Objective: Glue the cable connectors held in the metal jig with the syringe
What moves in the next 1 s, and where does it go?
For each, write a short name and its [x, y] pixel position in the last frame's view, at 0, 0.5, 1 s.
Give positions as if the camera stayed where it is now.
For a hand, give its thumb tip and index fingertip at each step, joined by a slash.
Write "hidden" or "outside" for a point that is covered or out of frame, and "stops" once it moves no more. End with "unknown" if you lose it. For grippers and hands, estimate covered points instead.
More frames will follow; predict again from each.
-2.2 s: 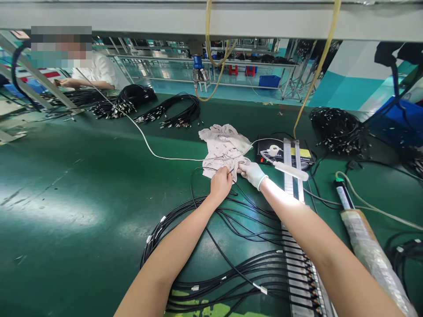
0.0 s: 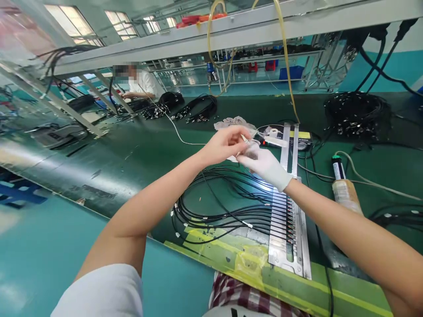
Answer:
thin black cable: [220, 155] [207, 160] [203, 160]
left hand: [244, 145]/[240, 139] [203, 176]/[203, 172] [201, 170]/[200, 167]
right hand: [240, 161]/[242, 154] [251, 161]/[247, 163] [259, 156]/[254, 157]

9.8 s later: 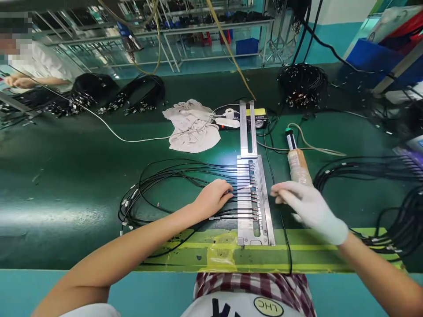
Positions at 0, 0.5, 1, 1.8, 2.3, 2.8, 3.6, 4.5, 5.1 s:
glue syringe with black tip: [291, 141] [291, 141] [291, 141] [291, 141] [291, 141] [322, 123] [378, 170] [296, 171] [291, 177]
tape-wrapped syringe holder: [301, 173] [301, 173] [301, 173] [301, 173] [301, 173] [298, 175] [282, 117] [275, 125] [275, 125]
left hand: [233, 196]/[233, 194] [227, 191]/[228, 190] [236, 186]/[245, 185] [234, 191]/[243, 187] [222, 189]/[230, 185] [268, 206]/[268, 183] [285, 137]/[282, 119] [239, 183]/[244, 175] [239, 183]/[245, 173]
right hand: [281, 190]/[275, 191] [269, 183]/[264, 183] [270, 182]/[264, 183] [269, 183]/[264, 183] [290, 168]/[292, 157] [311, 152]/[302, 143] [410, 164]/[345, 161] [269, 170]/[271, 164] [265, 176]/[264, 165]

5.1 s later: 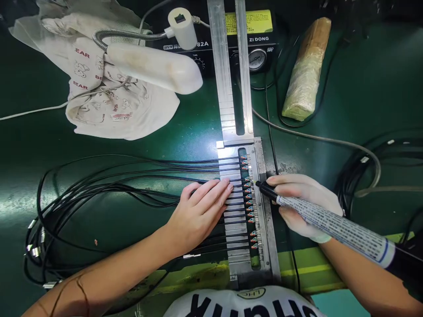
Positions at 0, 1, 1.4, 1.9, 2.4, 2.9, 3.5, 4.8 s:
glue syringe with black tip: [337, 227] [334, 225] [335, 224] [335, 224] [334, 221] [332, 219] [337, 225] [335, 227]

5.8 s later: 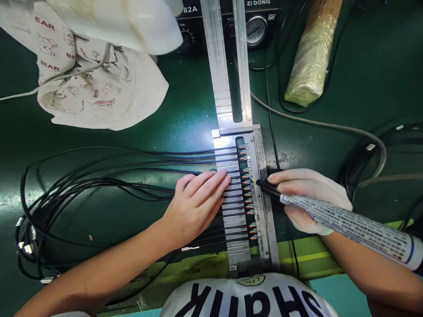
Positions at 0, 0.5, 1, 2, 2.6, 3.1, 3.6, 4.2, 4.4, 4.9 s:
glue syringe with black tip: [348, 227] [346, 222] [348, 233] [348, 231] [348, 229] [347, 227] [397, 246] [346, 253] [345, 251] [346, 255]
right hand: [280, 205]/[278, 191] [279, 201]/[277, 189] [281, 208]/[279, 198] [281, 205]/[279, 200] [277, 211]/[278, 197] [278, 211]/[278, 196] [324, 223]/[305, 203] [280, 223]/[279, 210] [279, 223]/[279, 208] [279, 226]/[279, 212]

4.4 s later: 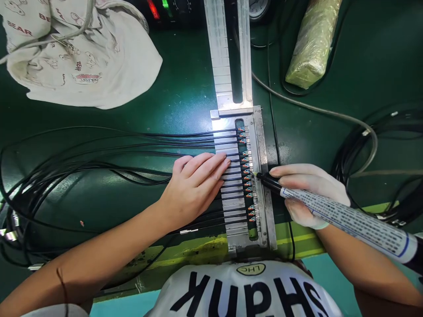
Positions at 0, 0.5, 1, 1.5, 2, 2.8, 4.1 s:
right hand: [279, 200]/[280, 184] [278, 201]/[279, 187] [279, 203]/[279, 191] [279, 200]/[280, 188] [280, 195]/[279, 184] [280, 201]/[280, 186] [282, 201]/[281, 193]

